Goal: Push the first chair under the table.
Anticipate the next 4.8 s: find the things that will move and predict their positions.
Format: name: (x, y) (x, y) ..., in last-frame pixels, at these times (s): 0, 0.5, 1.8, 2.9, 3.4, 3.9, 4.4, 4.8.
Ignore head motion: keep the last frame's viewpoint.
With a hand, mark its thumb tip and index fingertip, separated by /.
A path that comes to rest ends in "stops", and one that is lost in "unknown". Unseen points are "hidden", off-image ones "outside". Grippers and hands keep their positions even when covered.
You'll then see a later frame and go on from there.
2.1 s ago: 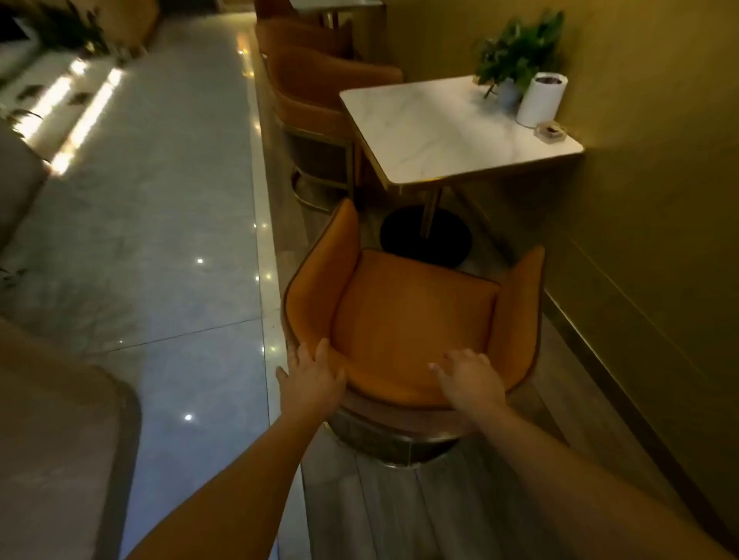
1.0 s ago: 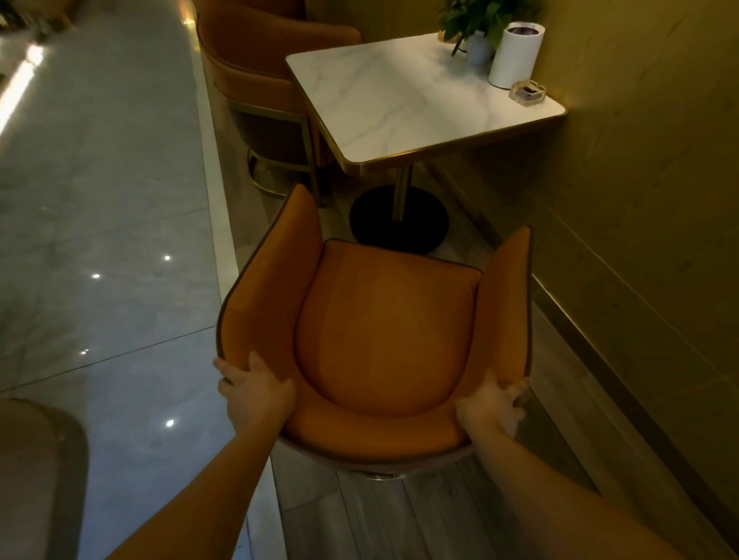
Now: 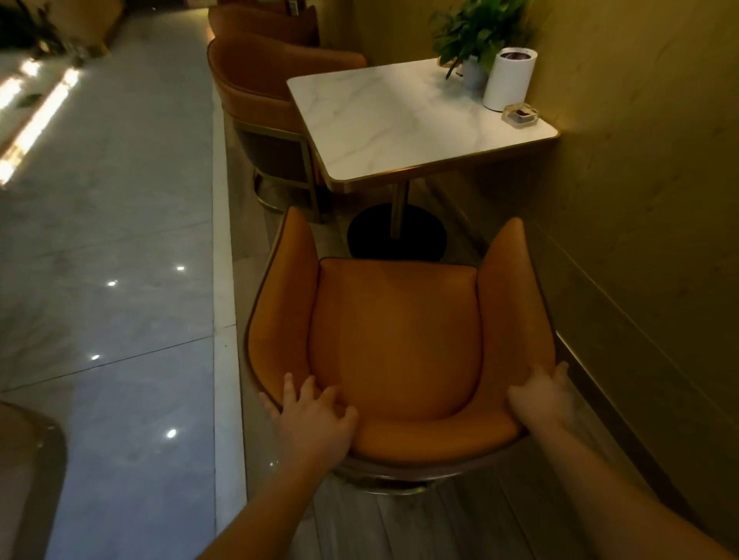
orange leather armchair: (396, 352) (384, 344) (438, 306) (472, 284) (501, 268) (501, 260) (506, 251) (516, 247)
left hand: (353, 400)/(342, 387) (362, 405)/(353, 415) (468, 350)/(452, 363) (538, 313)/(517, 333) (564, 283)/(543, 304) (514, 287)/(495, 299) (523, 278)/(506, 291) (523, 277)/(506, 289)
right hand: (507, 392)/(529, 371) (501, 403)/(507, 378) (525, 342)/(523, 347) (576, 304)/(592, 322) (593, 272)/(608, 288) (571, 271)/(576, 288) (578, 261)/(584, 275) (581, 258)/(599, 278)

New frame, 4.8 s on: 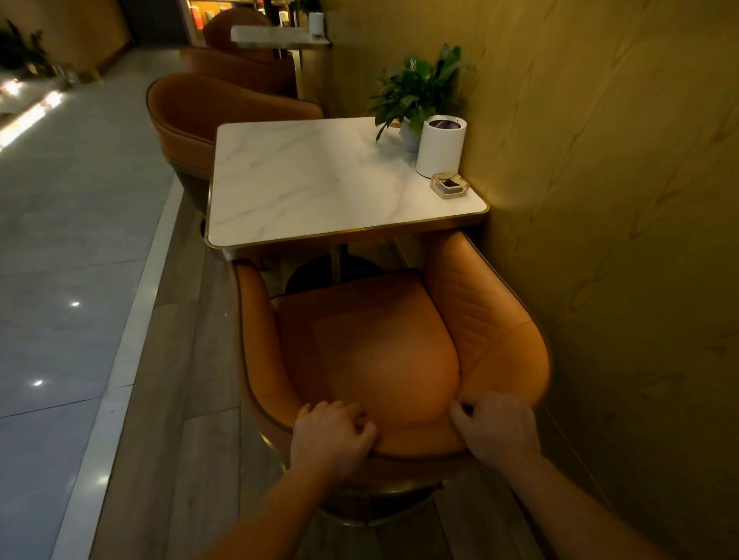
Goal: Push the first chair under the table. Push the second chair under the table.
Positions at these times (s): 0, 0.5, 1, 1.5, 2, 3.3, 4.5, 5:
orange leather armchair: (381, 364) (385, 365) (383, 370) (356, 235) stops
left hand: (374, 413)/(365, 418) (381, 423)/(369, 430) (379, 423)/(366, 426) (338, 438)/(326, 413) (156, 405)/(157, 376) (32, 150)/(26, 130) (101, 69)/(107, 61) (143, 70)/(154, 65)
right hand: (451, 392)/(471, 423) (461, 398)/(479, 430) (458, 397)/(464, 395) (435, 396)/(442, 380) (321, 365)/(334, 336) (108, 139)/(130, 138) (137, 82)/(150, 88) (161, 87)/(174, 94)

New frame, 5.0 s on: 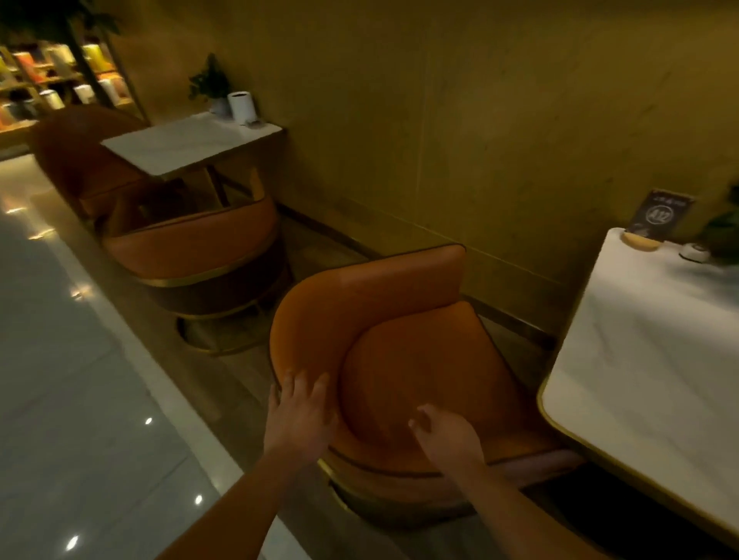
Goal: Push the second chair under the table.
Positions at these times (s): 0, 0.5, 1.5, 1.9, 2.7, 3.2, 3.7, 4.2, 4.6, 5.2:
orange leather armchair: (404, 375) (389, 364) (400, 316) (415, 294) (432, 275) (425, 267) (399, 256) stops
left hand: (335, 399)/(325, 365) (304, 375)/(312, 358) (341, 306)/(350, 294) (365, 282)/(373, 272) (386, 261)/(395, 255) (386, 254)/(394, 250) (367, 222)/(380, 210) (329, 195)/(341, 178) (277, 184)/(284, 164) (161, 181)/(160, 161)
right hand: (407, 415)/(413, 402) (321, 406)/(329, 422) (349, 327)/(348, 337) (372, 303)/(374, 314) (389, 284)/(390, 295) (397, 277)/(402, 287) (389, 245)/(394, 257) (362, 216)/(376, 220) (314, 186)/(329, 191) (200, 165)/(218, 163)

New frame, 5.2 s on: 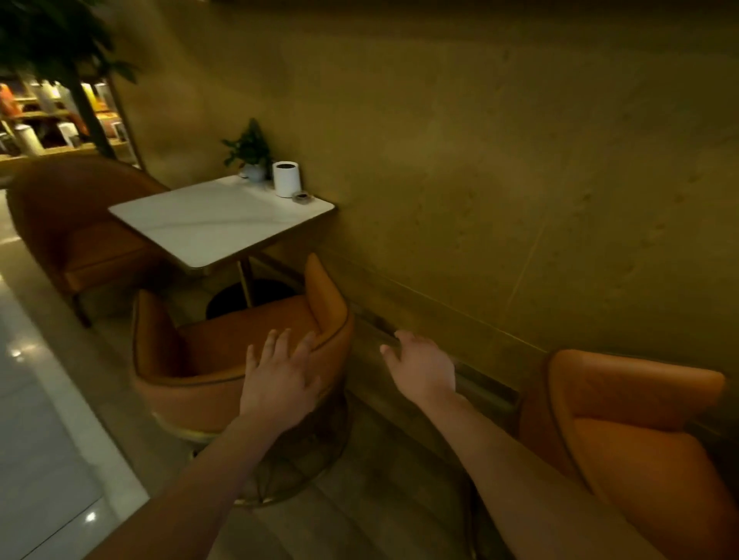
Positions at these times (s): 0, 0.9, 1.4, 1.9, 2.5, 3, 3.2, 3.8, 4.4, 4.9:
orange leather armchair: (242, 364) (242, 364) (259, 358) (271, 340) (281, 320) (286, 308) (288, 305) (287, 304) stops
left hand: (314, 366)/(307, 327) (194, 355)/(188, 339) (207, 363)/(209, 364) (237, 336)/(236, 329) (278, 304)/(273, 305) (268, 292)/(264, 290) (268, 290)/(265, 290) (266, 290)/(261, 290) (202, 268)/(195, 254) (89, 254)/(84, 238)
right hand: (379, 341)/(391, 327) (249, 333)/(262, 329) (258, 345)/(264, 347) (285, 323)/(290, 322) (315, 289)/(319, 285) (307, 280)/(311, 279) (308, 278)/(311, 278) (302, 277)/(310, 279) (246, 247)/(255, 242) (150, 232)/(165, 227)

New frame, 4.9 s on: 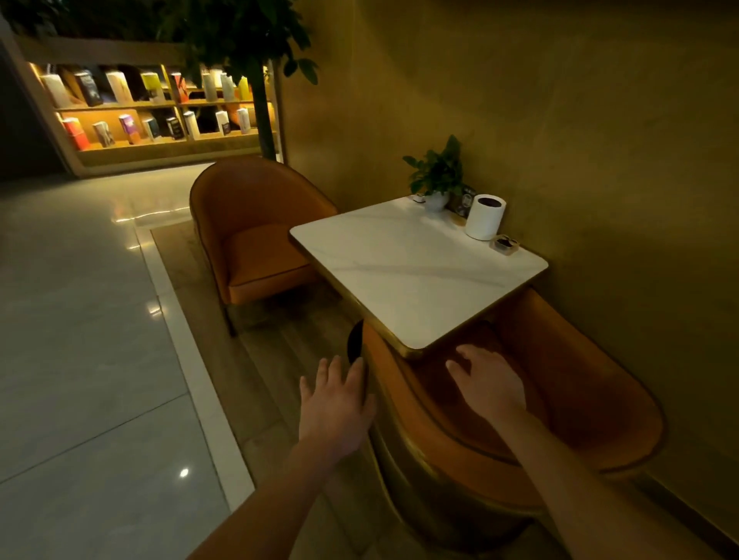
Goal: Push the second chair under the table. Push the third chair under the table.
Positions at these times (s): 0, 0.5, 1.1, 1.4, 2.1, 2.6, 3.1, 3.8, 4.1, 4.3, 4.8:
orange high-backed leather armchair: (256, 233) (256, 233) (256, 233) (256, 233) (256, 233) (256, 233) (259, 220) (262, 217) (272, 215) (279, 215) (294, 212)
left hand: (374, 389)/(359, 353) (273, 309)/(258, 288) (194, 250)/(181, 242) (148, 224)/(137, 214) (151, 182)/(149, 179) (191, 172)/(202, 177) (202, 185)/(211, 191) (208, 191)/(214, 194) (221, 193)/(226, 197) (227, 196)/(232, 200) (251, 197)/(253, 200)
right hand: (450, 357)/(457, 342) (333, 278)/(340, 275) (250, 230)/(258, 226) (198, 204)/(209, 202) (185, 179)/(194, 182) (211, 182)/(219, 187) (202, 200)/(205, 207) (212, 204)/(215, 214) (229, 207)/(230, 217) (241, 211)/(242, 220) (272, 213)/(271, 223)

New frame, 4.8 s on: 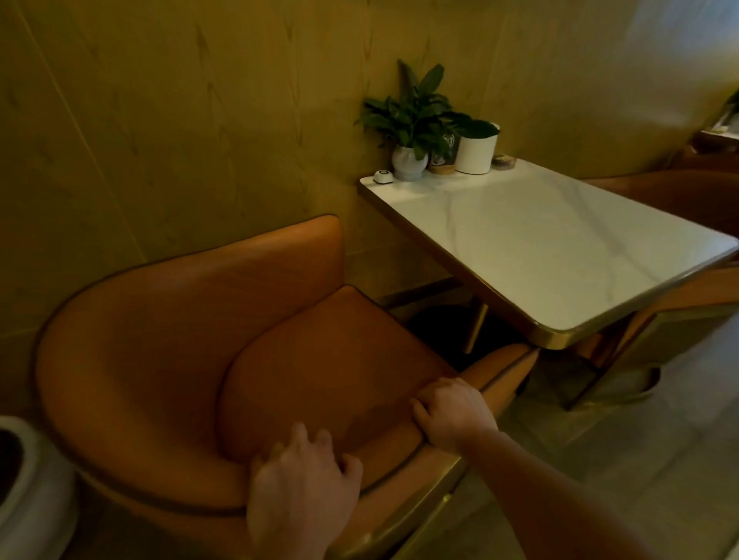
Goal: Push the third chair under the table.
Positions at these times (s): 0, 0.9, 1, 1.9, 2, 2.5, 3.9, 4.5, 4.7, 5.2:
orange high-backed leather armchair: (277, 381) (284, 353) (286, 358) (289, 324) (289, 324) (289, 324) (290, 308) (298, 306) (300, 305) (318, 298)
left hand: (351, 449)/(327, 458) (390, 388)/(368, 406) (390, 389)/(368, 405) (192, 312)/(192, 255) (179, 295)/(179, 243) (192, 268)/(195, 229) (239, 269)/(250, 244) (248, 264)/(269, 236) (252, 261)/(276, 235) (288, 251)/(306, 223)
right hand: (412, 394)/(420, 413) (419, 344)/(420, 356) (409, 350)/(411, 359) (307, 293)/(319, 276) (293, 288)/(307, 274) (310, 268)/(326, 259) (394, 358)/(435, 335) (406, 369)/(442, 326) (404, 371)/(442, 334) (394, 365)/(445, 337)

